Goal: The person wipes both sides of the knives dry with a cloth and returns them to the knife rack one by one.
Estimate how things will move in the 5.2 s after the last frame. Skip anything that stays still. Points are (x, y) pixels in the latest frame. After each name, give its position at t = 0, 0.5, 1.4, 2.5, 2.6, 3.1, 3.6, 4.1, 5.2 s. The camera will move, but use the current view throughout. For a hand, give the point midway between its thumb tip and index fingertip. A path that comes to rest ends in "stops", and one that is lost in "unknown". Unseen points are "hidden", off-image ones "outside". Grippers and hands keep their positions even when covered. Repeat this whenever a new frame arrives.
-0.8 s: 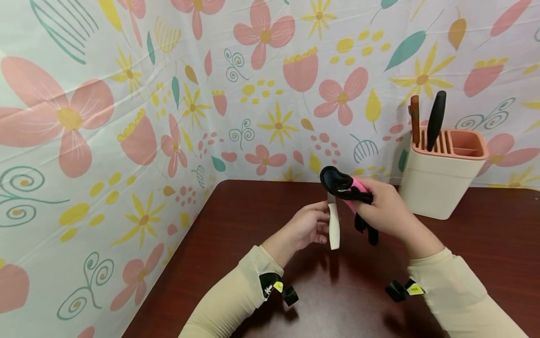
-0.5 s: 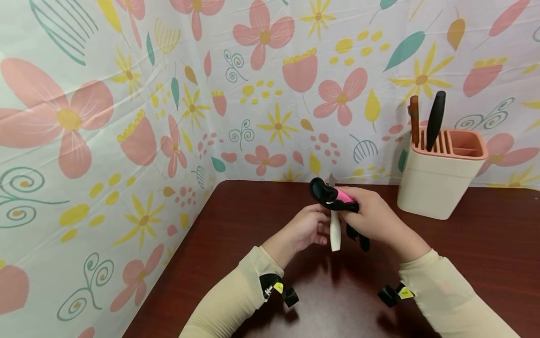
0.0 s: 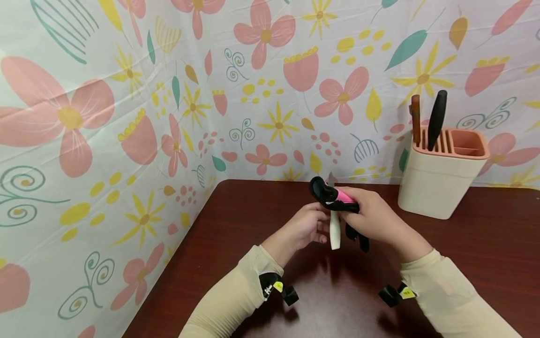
white-handled small knife: (334, 214) (333, 213) (328, 209) (321, 203) (321, 204) (322, 204) (325, 204) (330, 203) (337, 197)
pink and black cloth: (339, 201) (338, 202) (343, 212) (353, 229) (354, 231) (381, 218) (458, 237) (467, 255) (489, 257)
left hand: (342, 214) (341, 212) (336, 210) (335, 206) (336, 205) (336, 203) (337, 208) (338, 207) (339, 198)
right hand: (343, 203) (342, 204) (339, 213) (345, 227) (346, 226) (384, 209) (457, 220) (471, 247) (487, 169)

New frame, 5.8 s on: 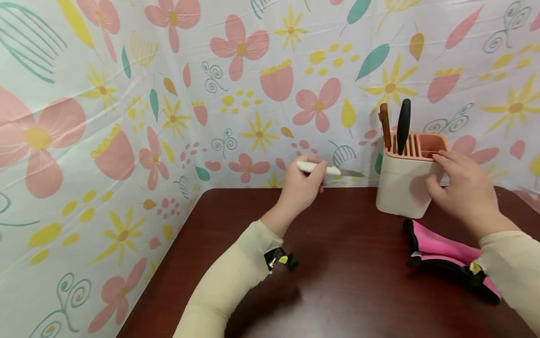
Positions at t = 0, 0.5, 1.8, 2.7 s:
white-handled small knife: (332, 170) (391, 124) (423, 132) (432, 130)
left hand: (336, 165) (398, 117) (437, 135) (440, 142)

